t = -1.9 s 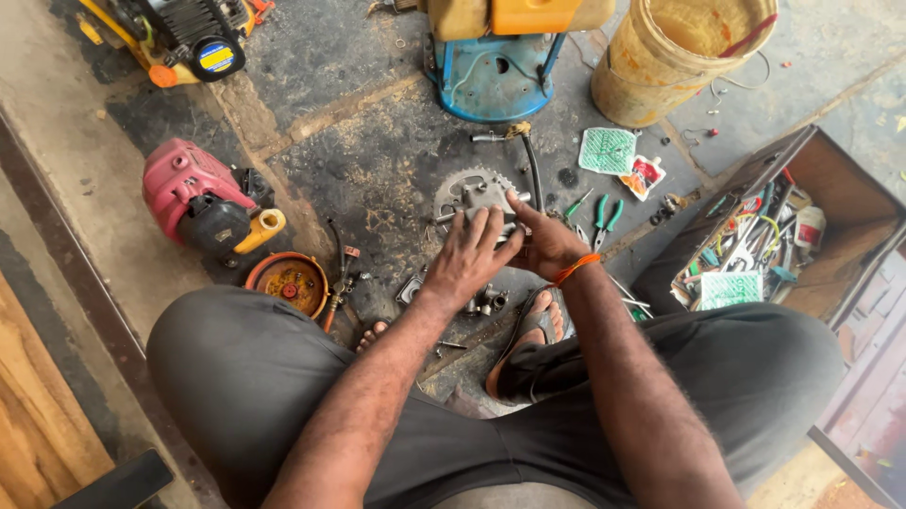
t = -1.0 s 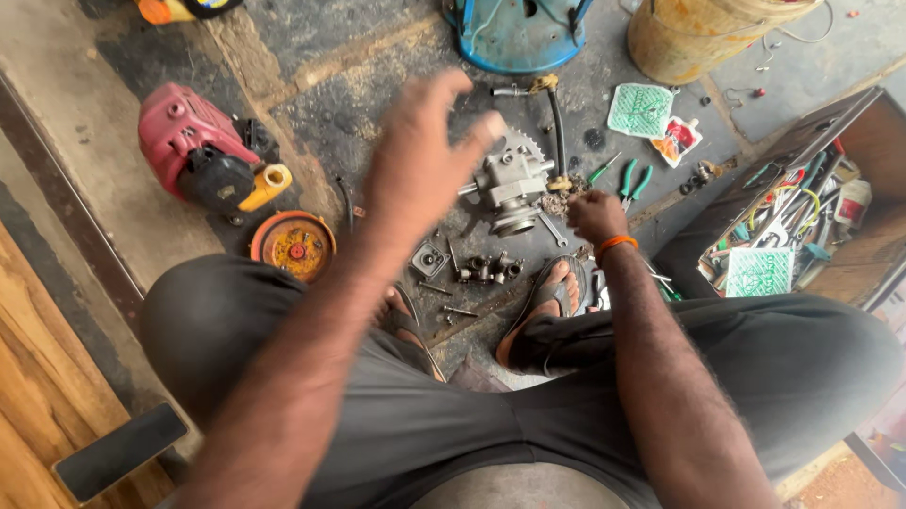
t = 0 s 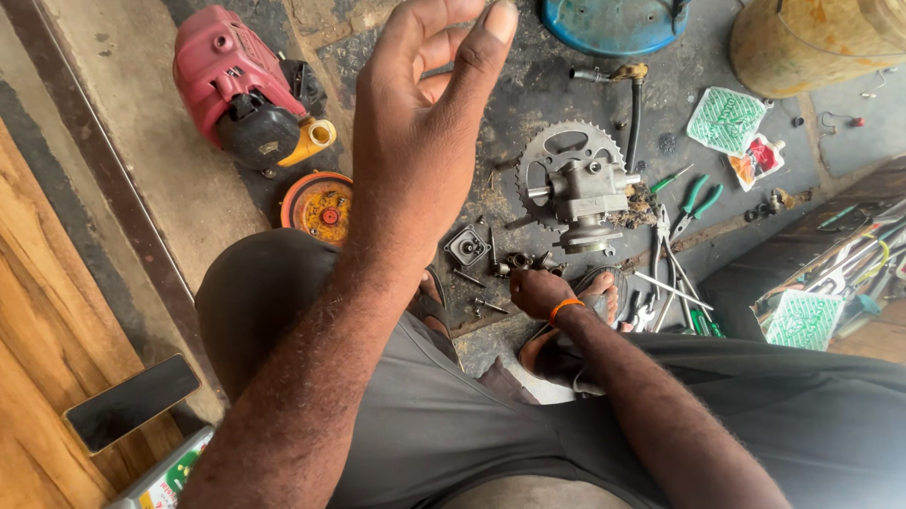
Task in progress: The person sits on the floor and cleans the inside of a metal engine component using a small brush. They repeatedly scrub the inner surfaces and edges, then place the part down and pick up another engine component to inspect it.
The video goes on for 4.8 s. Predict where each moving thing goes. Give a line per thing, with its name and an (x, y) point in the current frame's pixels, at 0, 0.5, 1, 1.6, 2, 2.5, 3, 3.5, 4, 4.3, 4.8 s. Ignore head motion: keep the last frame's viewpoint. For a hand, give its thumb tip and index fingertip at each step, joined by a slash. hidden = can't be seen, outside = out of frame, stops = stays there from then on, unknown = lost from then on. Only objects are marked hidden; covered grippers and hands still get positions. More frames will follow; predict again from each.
left hand: (507, 22)/(490, 9) (469, 47)/(461, 31) (466, 26)/(461, 18) (439, 44)/(431, 38) (449, 43)/(439, 37) (439, 44)/(441, 34) (425, 55)/(410, 42) (474, 301)/(456, 288) (488, 208)/(461, 189) (440, 157)/(406, 98) (265, 305)/(235, 282)
right hand: (513, 289)/(512, 290) (556, 274)/(564, 284) outside (870, 411)/(821, 366) (720, 392)/(677, 354) (663, 396)/(621, 358) (711, 426)/(667, 382) (821, 318)/(808, 283) (835, 235)/(848, 211) (677, 244)/(676, 220) (628, 180)/(626, 178)

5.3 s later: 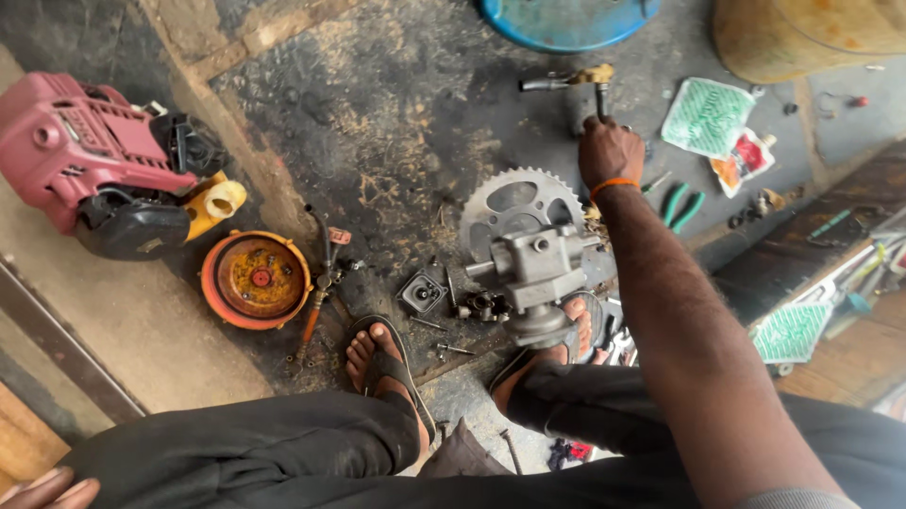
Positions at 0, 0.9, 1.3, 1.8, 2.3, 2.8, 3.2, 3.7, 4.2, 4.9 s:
small brass cap plug: (583, 130) (705, 269) hidden hidden hidden (592, 310) (542, 282) (546, 280) (541, 269) hidden
left hand: (93, 464)/(97, 439) outside outside outside outside/(461, 478) (478, 260)/(436, 213) (473, 223)/(426, 182) (494, 229)/(440, 185) (478, 231)/(422, 182) (472, 230)/(415, 181)
right hand: (593, 134)/(588, 129) (665, 177)/(668, 145) outside outside outside (580, 209)/(577, 188) (554, 217)/(550, 197) (547, 219)/(554, 199) (533, 207)/(577, 205) (537, 217)/(566, 205)

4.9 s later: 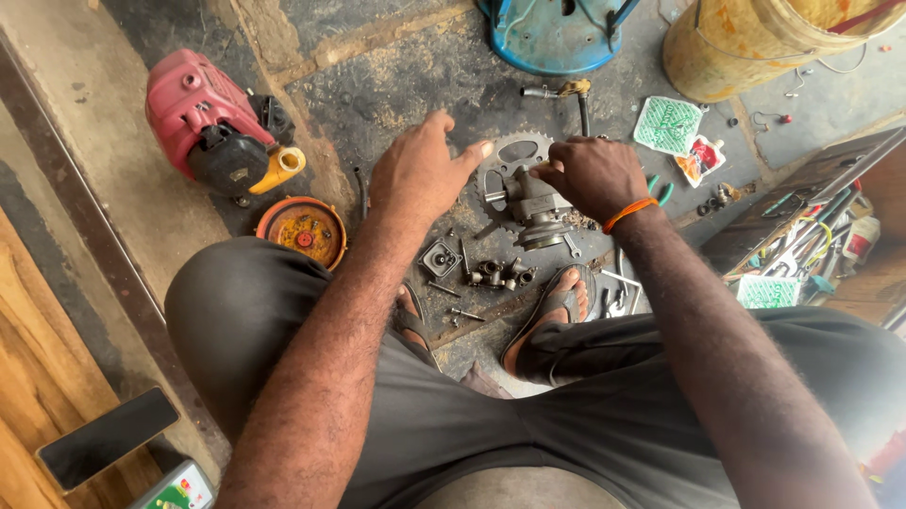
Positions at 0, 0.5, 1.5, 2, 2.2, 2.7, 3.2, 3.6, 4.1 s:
right hand: (536, 175)/(559, 171) (538, 170)/(556, 166) (531, 170)/(561, 178) (531, 174)/(562, 175) (531, 168)/(554, 161) (528, 173)/(545, 154) (535, 174)/(543, 158) (535, 170)/(544, 148) (532, 175)/(542, 157)

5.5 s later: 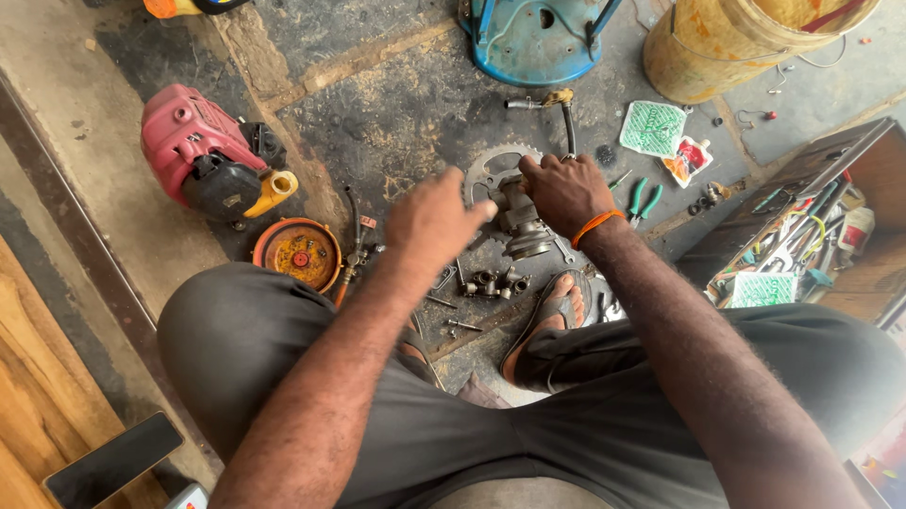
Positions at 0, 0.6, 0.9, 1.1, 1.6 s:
left hand: (494, 213)/(457, 181) (548, 263)/(504, 199) stops

